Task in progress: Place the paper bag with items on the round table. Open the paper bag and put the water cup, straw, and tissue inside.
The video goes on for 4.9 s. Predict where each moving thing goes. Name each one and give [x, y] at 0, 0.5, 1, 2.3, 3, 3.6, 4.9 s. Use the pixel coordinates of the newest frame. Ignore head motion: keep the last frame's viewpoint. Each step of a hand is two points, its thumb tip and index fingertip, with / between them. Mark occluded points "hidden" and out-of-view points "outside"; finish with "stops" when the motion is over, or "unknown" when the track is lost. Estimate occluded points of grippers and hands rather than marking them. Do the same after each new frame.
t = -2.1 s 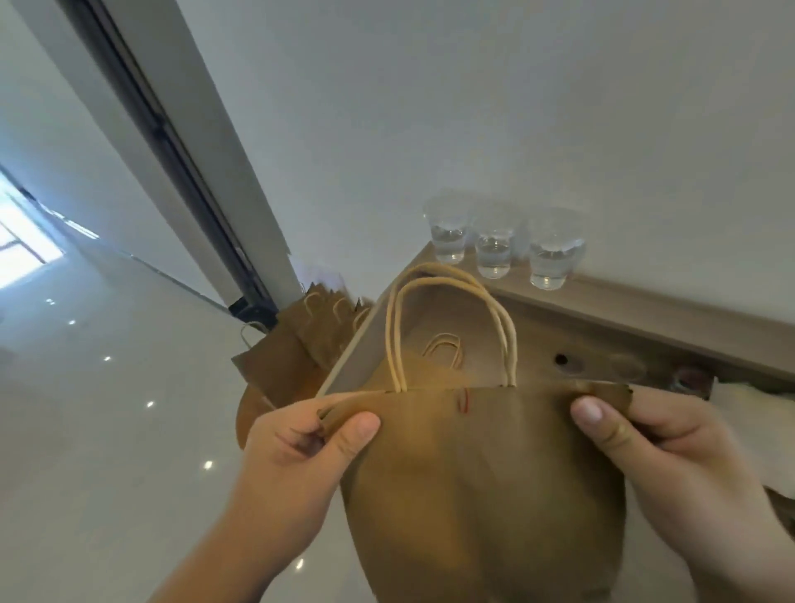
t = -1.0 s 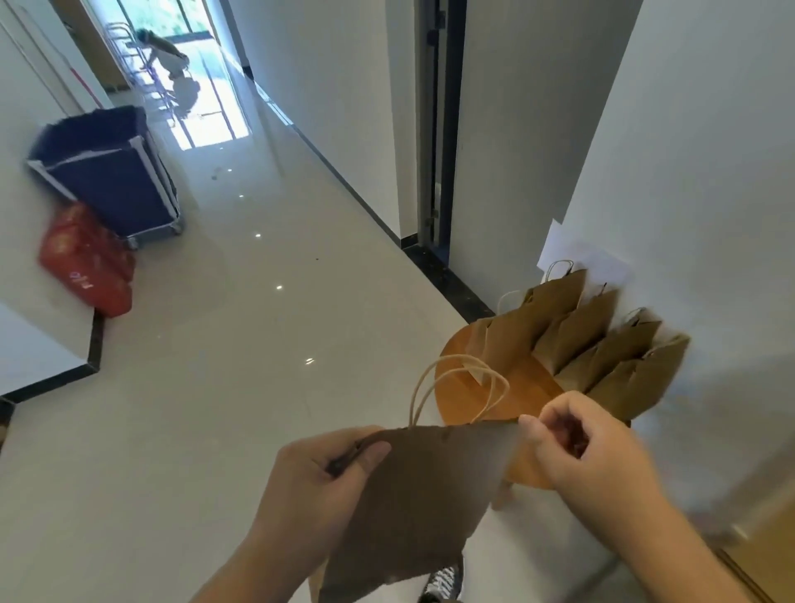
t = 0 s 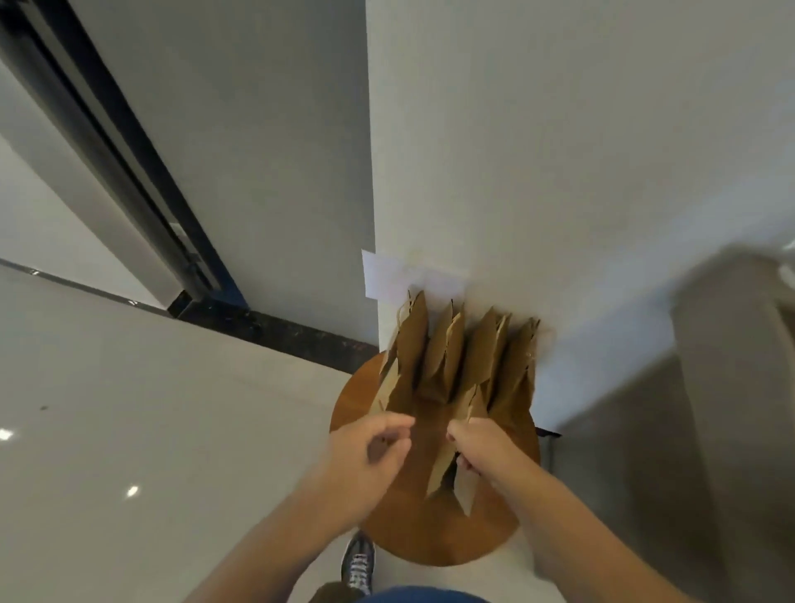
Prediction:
brown paper bag: [460, 454] [414, 433] [430, 424] stops
brown paper bag: [768, 452] [768, 452] [768, 452] [768, 452] [755, 509] [778, 522] outside
left hand: [409, 434]/[412, 416] [386, 375]/[392, 363] [481, 411]/[489, 392] outside outside outside outside
right hand: [450, 422]/[451, 434] [413, 405]/[416, 416] [485, 429]/[488, 426] outside outside outside outside

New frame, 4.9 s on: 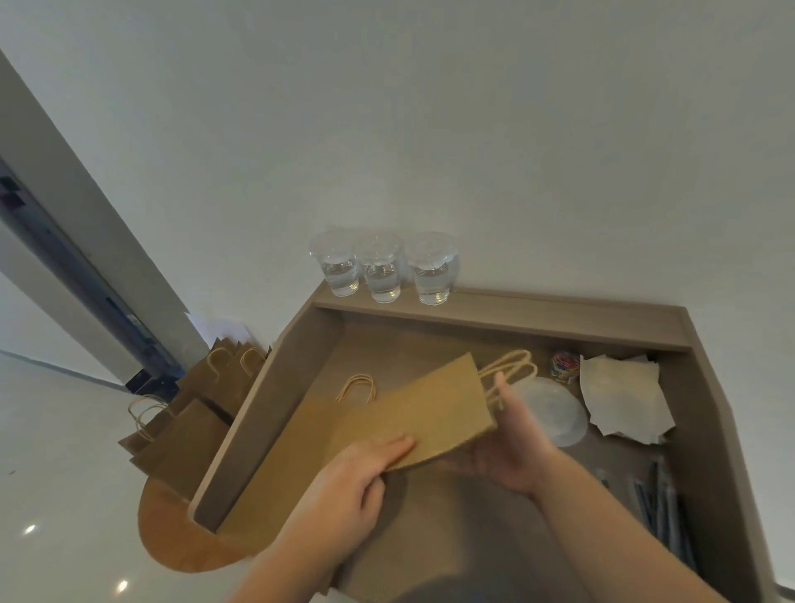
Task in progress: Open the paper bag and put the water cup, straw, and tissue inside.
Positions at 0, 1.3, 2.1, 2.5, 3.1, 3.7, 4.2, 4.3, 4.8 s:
brown paper bag: [410, 416] [515, 424] [470, 401] [417, 380] [430, 373] [402, 391] [389, 427] [396, 435] [414, 407]
lidded clear plastic water cup: [432, 267] [432, 267] [432, 267] [432, 267] [427, 262] [446, 209] [408, 374] [421, 394] [425, 417]
left hand: [375, 477]/[412, 437] [464, 392]/[480, 390] [406, 379]/[405, 320] [363, 337]/[379, 343] [399, 406]/[421, 356] [368, 442]/[397, 344] [357, 450]/[400, 347] [366, 450]/[410, 355] [370, 430]/[411, 356]
right hand: [493, 368]/[439, 400] [575, 414]/[574, 394] [522, 363]/[518, 382] [452, 366]/[452, 378] [389, 246]/[429, 212] [396, 207]/[443, 158] [379, 398]/[402, 322] [391, 435]/[404, 353] [424, 453]/[428, 375]

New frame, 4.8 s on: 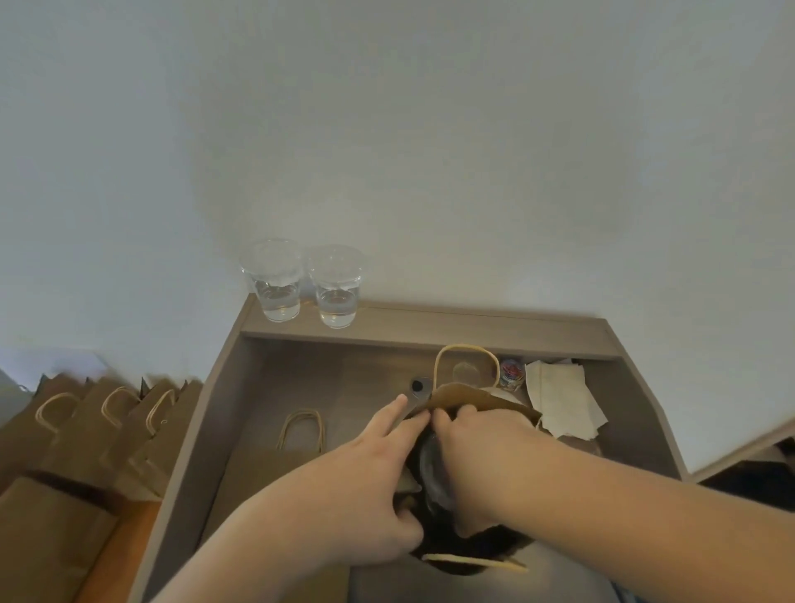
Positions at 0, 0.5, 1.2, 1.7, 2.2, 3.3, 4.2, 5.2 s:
brown paper bag: [472, 485] [466, 478] [472, 485] [470, 479] [469, 472] [464, 477] [457, 498] [502, 524]
lidded clear plastic water cup: [435, 470] [443, 515] [467, 503] [467, 503] [467, 503] [469, 500] hidden hidden
wrapped black straw: hidden hidden [559, 499] [694, 347] hidden hidden hidden hidden
left hand: [417, 522]/[440, 414] [409, 520]/[440, 420] [380, 503]/[460, 434] [412, 506]/[441, 420] [406, 481]/[423, 406] [419, 529]/[418, 483] [437, 466]/[431, 446] [467, 466]/[485, 466]
right hand: [460, 522]/[431, 420] [440, 517]/[423, 452] [572, 524]/[571, 532] [689, 342]/[689, 348] [586, 369]/[565, 371] [512, 526]/[509, 506] [508, 492]/[494, 461] [517, 396]/[507, 402]

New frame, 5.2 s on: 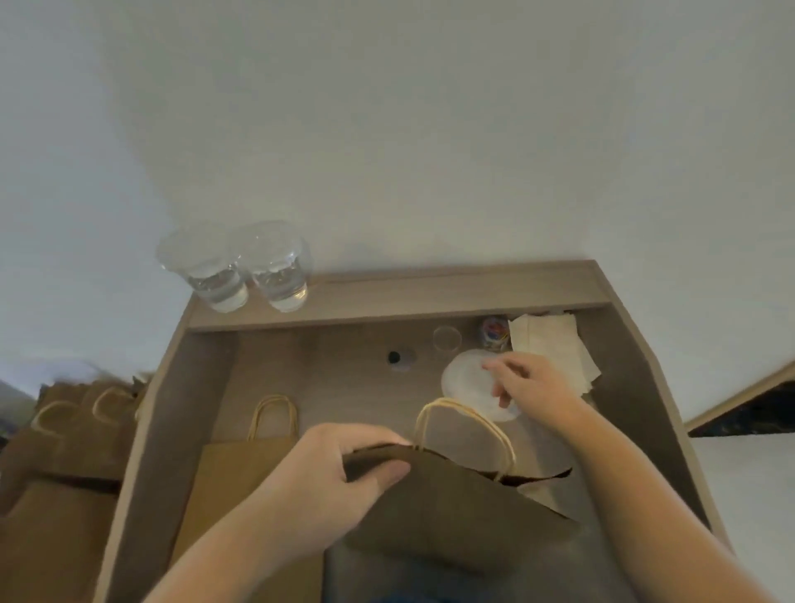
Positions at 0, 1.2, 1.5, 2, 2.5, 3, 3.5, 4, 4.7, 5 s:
brown paper bag: [460, 510] [445, 530] [454, 522] [451, 529] [426, 536] stops
red paper clip: hidden hidden hidden [483, 382] [488, 411] [479, 466] [457, 487] [463, 480] [458, 489] [493, 434]
left hand: [404, 459]/[423, 459] [380, 485]/[388, 451] [379, 496]/[393, 466] [345, 508]/[389, 457] [478, 431]/[479, 409] [450, 487]/[472, 455] [449, 486]/[438, 429] [455, 502]/[457, 468] [427, 476]/[440, 474] [432, 482]/[422, 453]
right hand: [487, 362]/[479, 369] [490, 332]/[493, 332] [501, 327]/[506, 342] [485, 377]/[483, 379] [506, 402]/[505, 410] [473, 477]/[470, 483] [463, 503]/[454, 446] [473, 481]/[460, 465] [483, 492]/[454, 497] [510, 417]/[496, 436]

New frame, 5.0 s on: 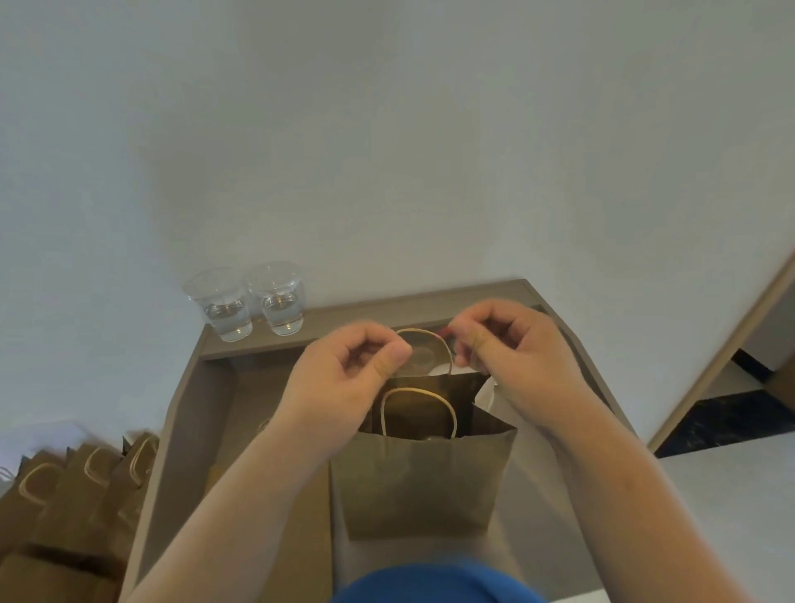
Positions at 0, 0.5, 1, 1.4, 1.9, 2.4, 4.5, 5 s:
brown paper bag: [420, 466] [426, 464] [424, 467] [423, 468] [422, 464] [420, 457] [367, 412] hidden
red paper clip: [446, 332] [431, 378] hidden hidden hidden [422, 405] [362, 341] hidden
left hand: [411, 350]/[405, 347] [429, 419]/[416, 395] [428, 399]/[418, 388] [417, 408]/[414, 410] [402, 407]/[412, 398] [397, 400]/[398, 383] [305, 360]/[316, 349] unknown
right hand: [455, 321]/[447, 331] [431, 370]/[432, 376] [421, 396]/[424, 404] [419, 398]/[425, 405] [419, 403]/[429, 421] [443, 344]/[443, 345] [452, 340]/[451, 351] unknown

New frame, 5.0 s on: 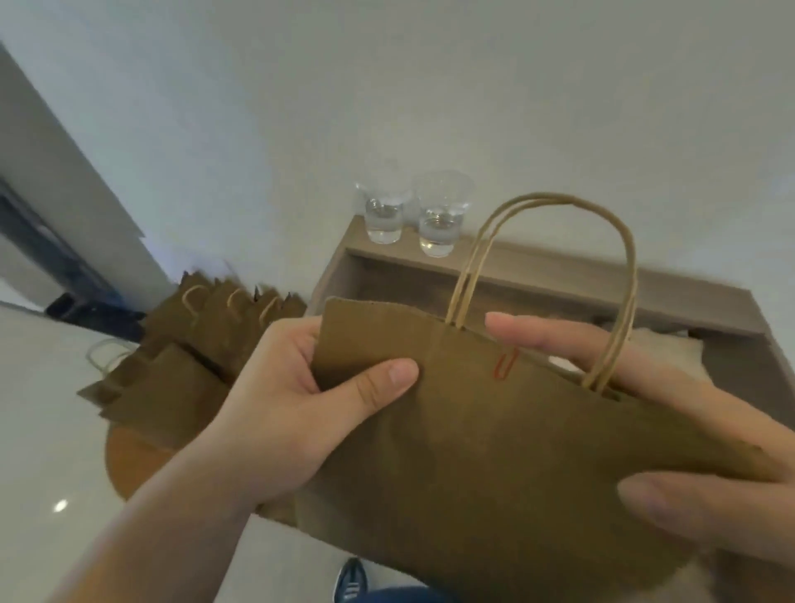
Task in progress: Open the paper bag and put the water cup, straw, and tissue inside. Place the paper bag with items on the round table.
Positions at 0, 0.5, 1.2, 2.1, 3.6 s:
brown paper bag: hidden hidden outside [134, 421] [219, 389]

